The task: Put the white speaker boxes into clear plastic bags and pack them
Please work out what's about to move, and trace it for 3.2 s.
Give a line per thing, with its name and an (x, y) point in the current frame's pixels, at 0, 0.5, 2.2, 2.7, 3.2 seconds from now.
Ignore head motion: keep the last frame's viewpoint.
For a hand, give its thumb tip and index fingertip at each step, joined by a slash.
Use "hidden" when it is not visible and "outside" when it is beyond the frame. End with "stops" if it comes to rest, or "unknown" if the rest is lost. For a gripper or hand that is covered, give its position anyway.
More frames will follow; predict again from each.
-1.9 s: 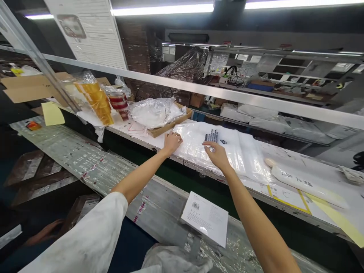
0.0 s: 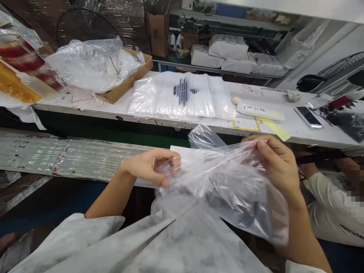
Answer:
white speaker box: (191, 159) (191, 159) hidden hidden (150, 173)
clear plastic bag: (225, 186) (180, 203) hidden hidden (148, 181)
left hand: (178, 175)/(172, 175) (153, 180)/(149, 187) unknown
right hand: (260, 145)/(255, 150) (213, 184)/(216, 193) unknown

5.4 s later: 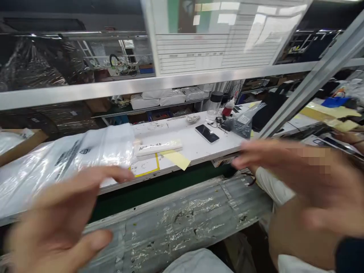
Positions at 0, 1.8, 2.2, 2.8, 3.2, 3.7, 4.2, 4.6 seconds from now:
white speaker box: hidden hidden (201, 169) (168, 204) (147, 220) (105, 271) (90, 267) outside

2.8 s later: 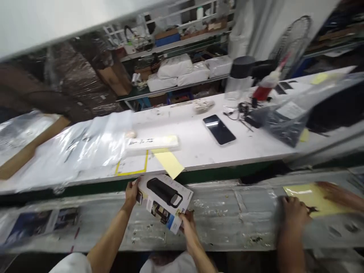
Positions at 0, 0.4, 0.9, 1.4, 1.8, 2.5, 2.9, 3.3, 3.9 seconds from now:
white speaker box: (164, 200) (137, 214) (90, 254) (86, 241) (40, 256) stops
clear plastic bag: hidden hidden hidden hidden hidden (19, 167) outside outside (40, 261)
right hand: (181, 212)/(182, 210) (155, 225)/(159, 227) (118, 217)/(116, 218) (101, 218)/(116, 214) (71, 214)/(92, 209) (10, 159)/(20, 151) outside outside outside

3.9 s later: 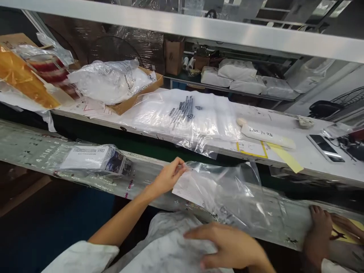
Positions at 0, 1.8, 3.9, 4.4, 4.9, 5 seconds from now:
white speaker box: (195, 188) (195, 188) hidden hidden (153, 220) (147, 217)
clear plastic bag: (225, 193) (191, 241) (202, 199) (182, 210) (152, 226) (146, 223)
left hand: (187, 169)/(185, 169) (149, 200)/(147, 204) (172, 172)/(170, 170) unknown
right hand: (205, 261)/(189, 230) (230, 205)/(233, 215) unknown

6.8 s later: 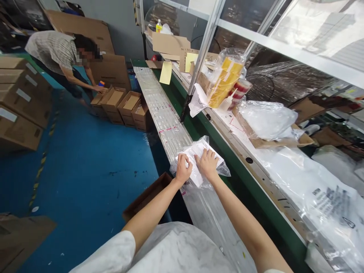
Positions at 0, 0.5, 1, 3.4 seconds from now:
white speaker box: (210, 155) (210, 155) (208, 155) (157, 192)
clear plastic bag: (214, 157) (214, 157) (212, 158) (155, 191)
white speaker box: (195, 165) (192, 167) (191, 168) (132, 202)
clear plastic bag: (191, 165) (190, 170) (190, 170) (132, 205)
open brown cardboard carton: (147, 199) (147, 199) (147, 199) (137, 204)
left hand: (190, 161)/(190, 162) (174, 179)/(175, 178) (186, 177)/(181, 173) (115, 216)/(114, 219)
right hand: (197, 153)/(204, 150) (202, 152)/(205, 154) (202, 151)/(207, 149) (137, 201)/(141, 210)

